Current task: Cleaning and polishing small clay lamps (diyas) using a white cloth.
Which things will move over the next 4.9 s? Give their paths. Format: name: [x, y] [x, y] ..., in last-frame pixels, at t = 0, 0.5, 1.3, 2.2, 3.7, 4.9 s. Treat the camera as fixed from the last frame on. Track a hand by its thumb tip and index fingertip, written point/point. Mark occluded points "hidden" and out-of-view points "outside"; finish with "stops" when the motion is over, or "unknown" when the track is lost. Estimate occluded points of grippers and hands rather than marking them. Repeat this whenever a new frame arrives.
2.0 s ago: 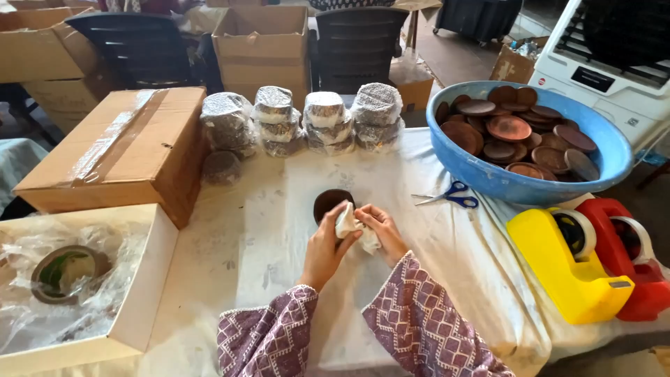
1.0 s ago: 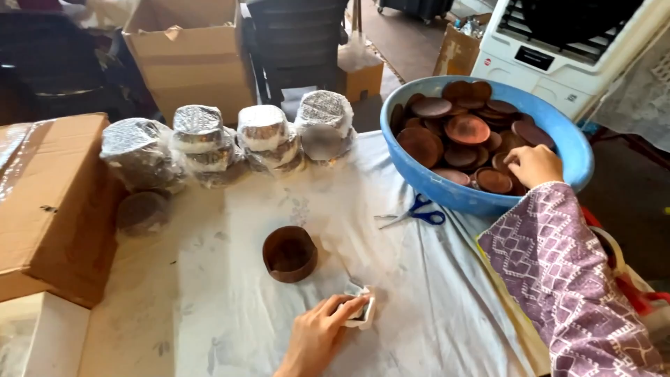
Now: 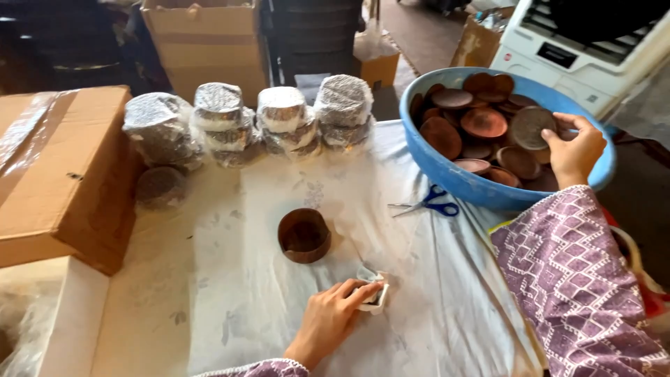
patterned brown disc: [533, 128] [451, 153] [451, 153] [451, 153] hidden hidden
dark brown disc: hidden hidden hidden hidden [493, 127] [479, 152]
left hand: [358, 311]/[380, 281] [354, 311]/[382, 280] [358, 299]/[376, 281] [356, 297]/[378, 280] [351, 299]/[377, 280] [362, 300]/[379, 278]
right hand: [543, 131]/[556, 116] [503, 163]/[502, 149] [494, 146]/[500, 128] [488, 136]/[486, 124] [504, 123]/[503, 119] [484, 148]/[478, 137]

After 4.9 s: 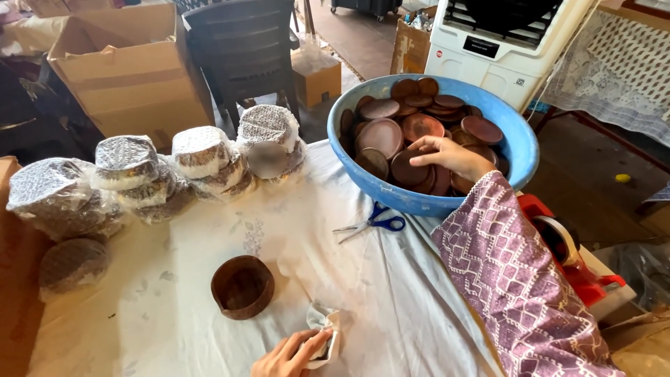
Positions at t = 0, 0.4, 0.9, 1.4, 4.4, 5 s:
dark brown disc: [409, 168] [418, 153] [413, 154] [408, 161] hidden hidden
right hand: [412, 163]/[407, 152] [420, 148]/[421, 134] [417, 153]/[422, 139] [413, 163]/[409, 144] [372, 119]/[370, 116] [369, 141]/[372, 129]

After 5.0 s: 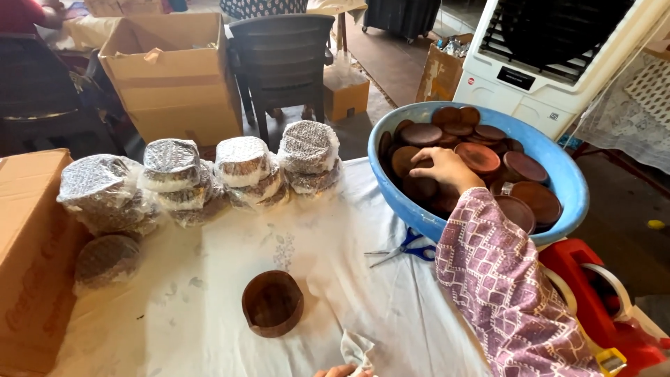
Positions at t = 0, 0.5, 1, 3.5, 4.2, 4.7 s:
white cloth: hidden [355, 360] outside [358, 360] outside outside
dark brown disc: hidden [424, 176] [414, 325] [379, 337] stops
right hand: [411, 174]/[414, 161] [418, 186]/[413, 165] [418, 343]/[402, 307] [421, 177]/[431, 171] [406, 228]/[419, 205] [415, 253]/[428, 206]

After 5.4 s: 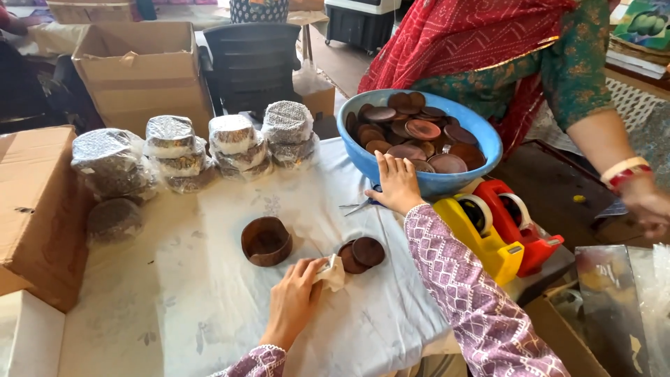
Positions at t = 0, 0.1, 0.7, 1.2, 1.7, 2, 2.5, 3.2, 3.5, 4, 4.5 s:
white cloth: [331, 272] [328, 269] [318, 267] [317, 270] [318, 272] [318, 270] [316, 270] [316, 266] [310, 275] stops
curved dark wooden bowl: hidden hidden hidden hidden hidden hidden [394, 139] [382, 119] [328, 186] [280, 250] [275, 251]
left hand: [321, 282]/[324, 260] [318, 276]/[313, 255] [305, 269]/[299, 253] [306, 271]/[298, 256] [306, 270]/[301, 257] [302, 269]/[296, 258] [302, 266]/[295, 255] [302, 256]/[294, 241] [304, 257]/[272, 228] [292, 268]/[270, 262] [291, 270]/[259, 264]
right hand: [367, 194]/[379, 150] [365, 193]/[379, 150] [384, 216]/[384, 181] [342, 303]/[332, 279] [408, 345]/[393, 311] [425, 352]/[413, 311] [404, 169]/[411, 148] [388, 133]/[391, 124] [355, 201]/[348, 190] [332, 236]/[331, 215] [318, 265]/[312, 236]

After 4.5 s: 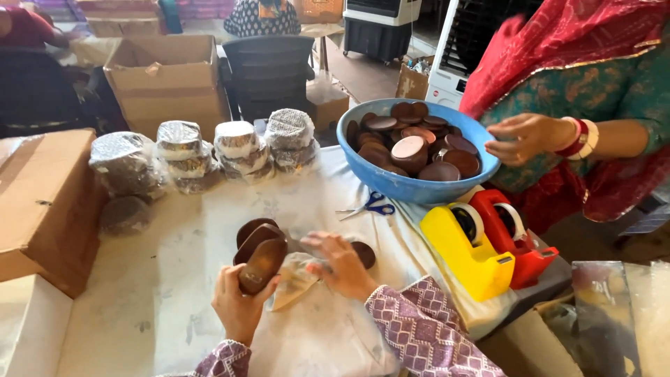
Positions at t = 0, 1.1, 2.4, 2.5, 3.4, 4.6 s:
curved dark wooden bowl: [262, 258] [259, 257] [221, 270] [223, 273] [215, 264] [220, 267]
curved dark wooden bowl: [409, 153] [354, 117] [191, 269] [224, 298] [236, 292] [244, 287]
left hand: [277, 276]/[246, 269] [284, 280]/[270, 262] [262, 284]/[257, 270] [255, 288]/[258, 274] stops
right hand: [304, 273]/[301, 244] [362, 156]/[365, 135] [279, 271]/[266, 262] [279, 246]/[269, 239] [306, 285]/[307, 266] [372, 168]/[378, 166]

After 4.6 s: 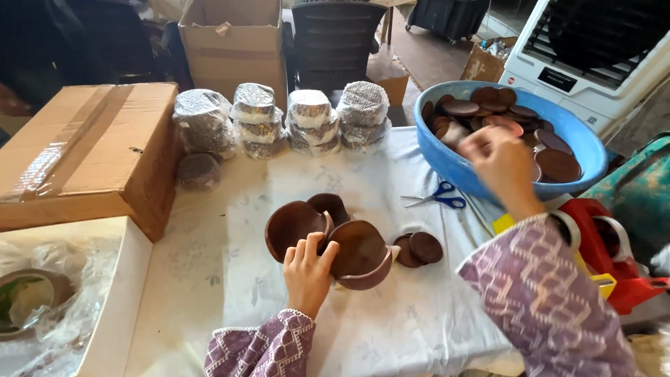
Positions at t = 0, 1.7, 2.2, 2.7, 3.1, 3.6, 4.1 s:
white cloth: hidden [348, 255] [351, 256] [350, 259] [350, 255] [366, 212] [347, 213]
small round wooden holder: [328, 207] [328, 207] [328, 207] [328, 207] [332, 214] [339, 223] [346, 242]
right hand: [462, 150]/[468, 149] [366, 237]/[365, 232] [368, 238]/[368, 234] [366, 239]/[367, 233] [358, 260]/[364, 228] [381, 210]/[383, 202] [370, 210]/[378, 185]

